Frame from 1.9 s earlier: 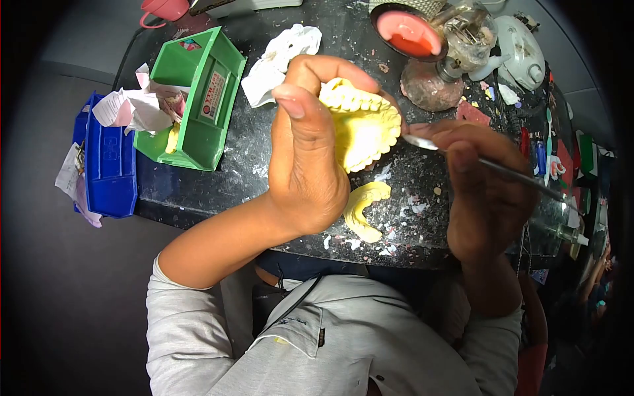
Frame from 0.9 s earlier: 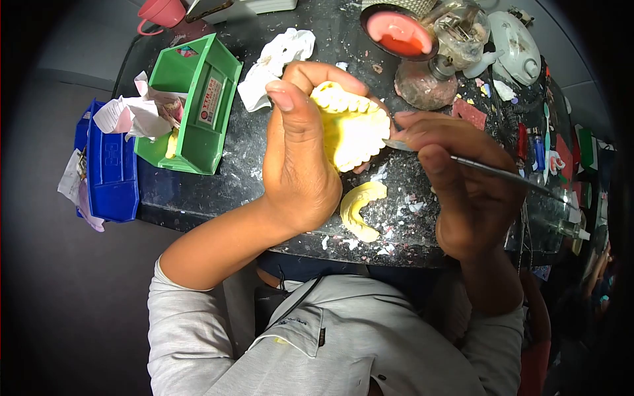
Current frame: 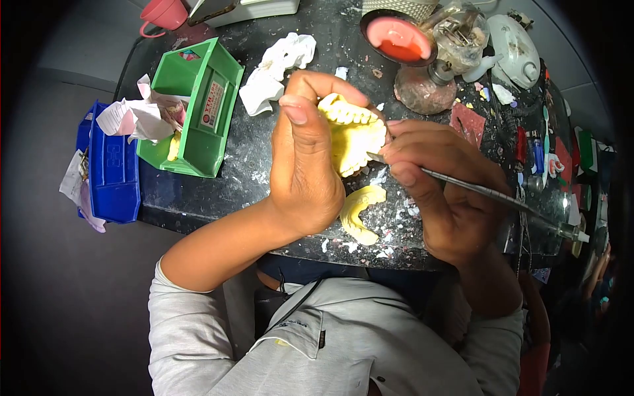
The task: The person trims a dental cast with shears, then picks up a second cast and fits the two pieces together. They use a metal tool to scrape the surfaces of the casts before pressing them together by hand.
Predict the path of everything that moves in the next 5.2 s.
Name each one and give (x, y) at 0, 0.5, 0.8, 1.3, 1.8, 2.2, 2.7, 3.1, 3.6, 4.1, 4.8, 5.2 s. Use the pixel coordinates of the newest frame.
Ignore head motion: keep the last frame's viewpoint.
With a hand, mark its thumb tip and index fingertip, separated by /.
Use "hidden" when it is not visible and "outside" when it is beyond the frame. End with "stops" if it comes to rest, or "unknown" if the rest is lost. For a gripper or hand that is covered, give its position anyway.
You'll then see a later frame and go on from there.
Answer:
yellow upper dental cast with full palate: (353, 135) (354, 138) (357, 139) (368, 129) (372, 141) (372, 155) (378, 158) (378, 158) (364, 141) (369, 138) stops
thin metal carving tool: (466, 185) (489, 166) (487, 163) (497, 163) (488, 173) (483, 188) (481, 189) (486, 177) (494, 164) (495, 161) (492, 156) (490, 151)
left hand: (275, 106)/(356, 97) (239, 88)/(363, 93) (239, 87)/(369, 95) (401, 170)/(372, 77) (421, 186)/(380, 101) (416, 191)/(380, 135) (404, 173)/(379, 133) (410, 176)/(378, 136) (418, 196)/(356, 105) (415, 212)/(361, 100) (412, 214)/(368, 99) (412, 213)/(371, 98)
right hand: (401, 168)/(397, 154) (451, 160)/(452, 128) (457, 156)/(456, 124) (465, 154)/(458, 130) (448, 162)/(442, 141) (434, 163)/(432, 147) (430, 157)/(425, 145) (438, 155)/(434, 143) (455, 154)/(441, 141) (445, 157)/(436, 152) (444, 156)/(439, 155) (440, 155)/(432, 154)

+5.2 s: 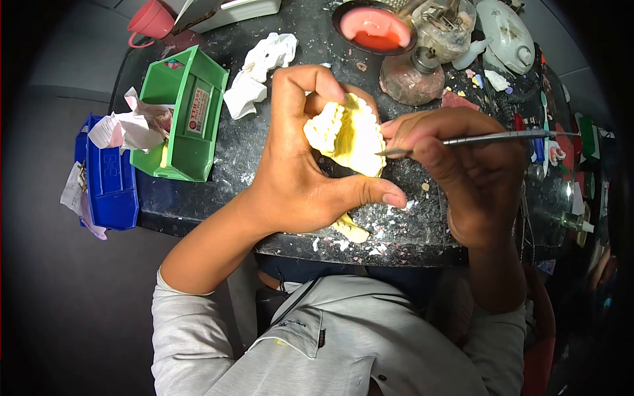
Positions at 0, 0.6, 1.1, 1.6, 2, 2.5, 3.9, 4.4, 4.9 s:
yellow upper dental cast with full palate: (348, 136) (350, 139) (348, 141) (338, 145) (336, 144) (334, 143) (335, 135) (324, 174) (334, 176)
thin metal carving tool: (475, 140) (477, 141) (480, 145) (496, 139) (498, 159) (490, 172) (487, 173) (505, 192) (504, 188)
left hand: (397, 209)/(341, 93) (396, 204)/(343, 98) (398, 208)/(342, 100) (389, 236)/(319, 103) (388, 247)/(313, 106) (386, 244)/(315, 104) (393, 201)/(325, 99) (388, 267)/(301, 119) (394, 261)/(325, 124)
right hand: (419, 147)/(413, 146) (416, 150)/(411, 150) (418, 168)/(411, 160) (464, 139)/(442, 136) (448, 162)/(434, 156) (435, 176)/(432, 165) (418, 162)/(409, 156) (468, 198)/(446, 184) (470, 198)/(457, 165)

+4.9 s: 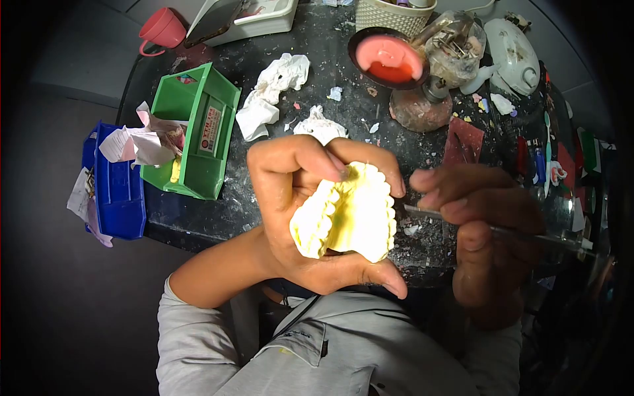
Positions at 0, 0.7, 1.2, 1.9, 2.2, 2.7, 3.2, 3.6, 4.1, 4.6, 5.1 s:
yellow upper dental cast with full palate: (348, 213) (363, 213) (368, 209) (368, 205) (369, 201) (369, 205) (371, 210) (297, 113) (272, 97) (334, 128) (337, 129)
yellow horseshoe-shaped lower dental cast: (360, 260) (360, 260) (360, 260) (360, 260) (360, 260) (360, 260) (360, 260) (360, 260) (350, 233) (389, 183) (390, 184)
thin metal carving tool: (500, 231) (483, 214) (486, 202) (484, 208) (488, 205) (512, 200) (517, 218) (503, 188) (377, 210) (449, 181) (441, 184)
left hand: (398, 287)/(344, 170) (403, 281)/(368, 171) (403, 278)/(375, 159) (401, 272)/(377, 152) (405, 264)/(381, 151) (400, 279)/(384, 153) (391, 285)/(381, 165) (342, 159)/(310, 86) (300, 125)/(278, 74) (363, 155)/(338, 97) (369, 156)/(338, 98)
right hand: (469, 241)/(460, 207) (431, 203)/(430, 180) (432, 193)/(428, 180) (428, 191)/(425, 179) (431, 183)/(428, 175) (465, 190)/(456, 179) (482, 214)/(460, 195) (475, 180)/(448, 181) (374, 230)/(371, 203) (408, 199)/(426, 183) (409, 202)/(428, 191)

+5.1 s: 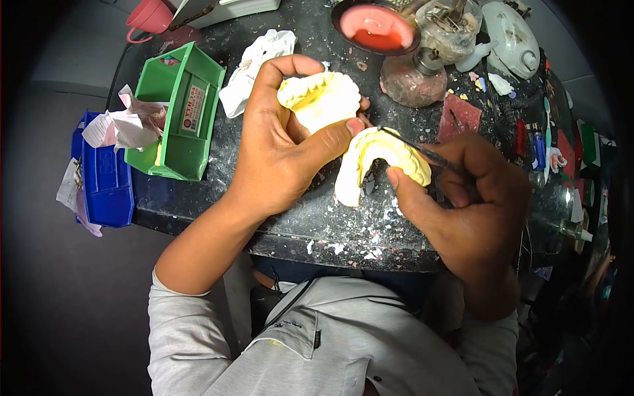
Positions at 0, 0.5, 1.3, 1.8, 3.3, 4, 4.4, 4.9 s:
yellow upper dental cast with full palate: (321, 99) (328, 104) (339, 113) (331, 107) (344, 146) (367, 150) (362, 150) (362, 147)
yellow horseshoe-shaped lower dental cast: (378, 154) (377, 156) (381, 162) (371, 157) (495, 129) (416, 154) (409, 152) (409, 153)
thin metal carving tool: (436, 158) (431, 160) (462, 161) (469, 176) stops
right hand: (401, 177)/(422, 165) (400, 178)/(419, 161) (413, 179)/(437, 163) (466, 157)/(486, 143) (517, 103)/(448, 94) (389, 218)/(437, 142) (401, 221)/(439, 121) (400, 222)/(445, 124)

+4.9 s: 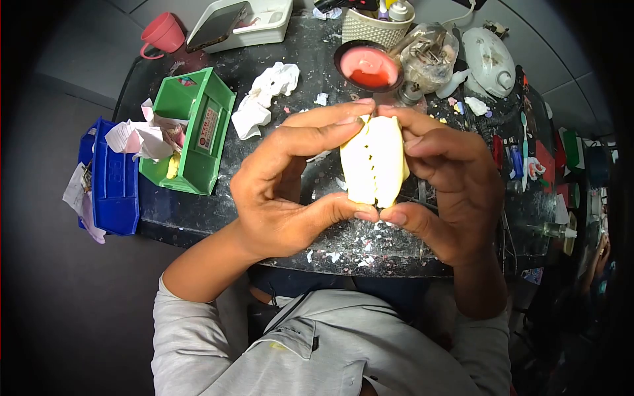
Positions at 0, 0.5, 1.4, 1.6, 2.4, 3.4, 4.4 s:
yellow upper dental cast with full palate: (358, 162) (364, 163) (365, 153) (366, 153) (352, 138) (384, 163) (383, 205)
yellow horseshoe-shaped lower dental cast: (389, 161) (397, 161) (398, 155) (398, 155) (371, 158) (387, 190) hidden
left hand: (367, 216)/(354, 130) (368, 219)/(364, 126) (363, 204)/(366, 113) (364, 202)/(367, 114) (364, 200)/(359, 103) (375, 209)/(371, 134) (376, 221)/(370, 156)
right hand: (388, 219)/(417, 143) (392, 219)/(429, 144) (388, 209)/(428, 118) (388, 209)/(423, 117) (372, 197)/(388, 162) (388, 216)/(409, 135) (405, 220)/(397, 144)

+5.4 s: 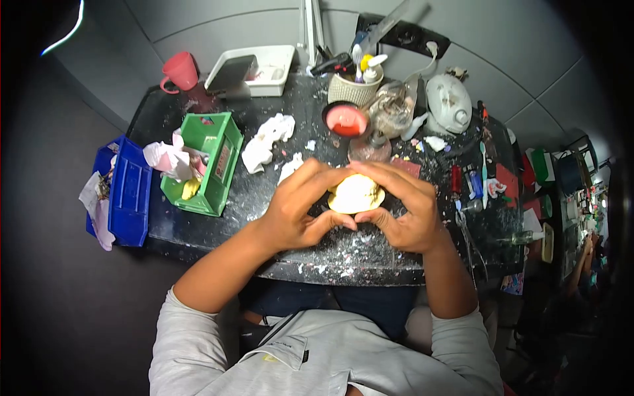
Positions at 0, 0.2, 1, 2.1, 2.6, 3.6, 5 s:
yellow upper dental cast with full palate: (357, 187) (359, 185) (365, 197) (351, 195) (349, 194) (348, 199) (362, 193)
yellow horseshoe-shaped lower dental cast: (357, 203) (360, 200) (363, 211) (352, 210) (349, 207) (350, 215) (360, 211)
left hand: (354, 223)/(350, 172) (349, 211)/(352, 167) (340, 206)/(360, 175) (355, 224)/(347, 180) (349, 220)/(343, 177) (352, 224)/(348, 183) (343, 206)/(355, 170)
right hand: (358, 216)/(360, 165) (358, 212)/(364, 166) (356, 219)/(365, 186) (369, 211)/(356, 173) (365, 208)/(356, 169) (372, 209)/(359, 174) (362, 219)/(371, 184)

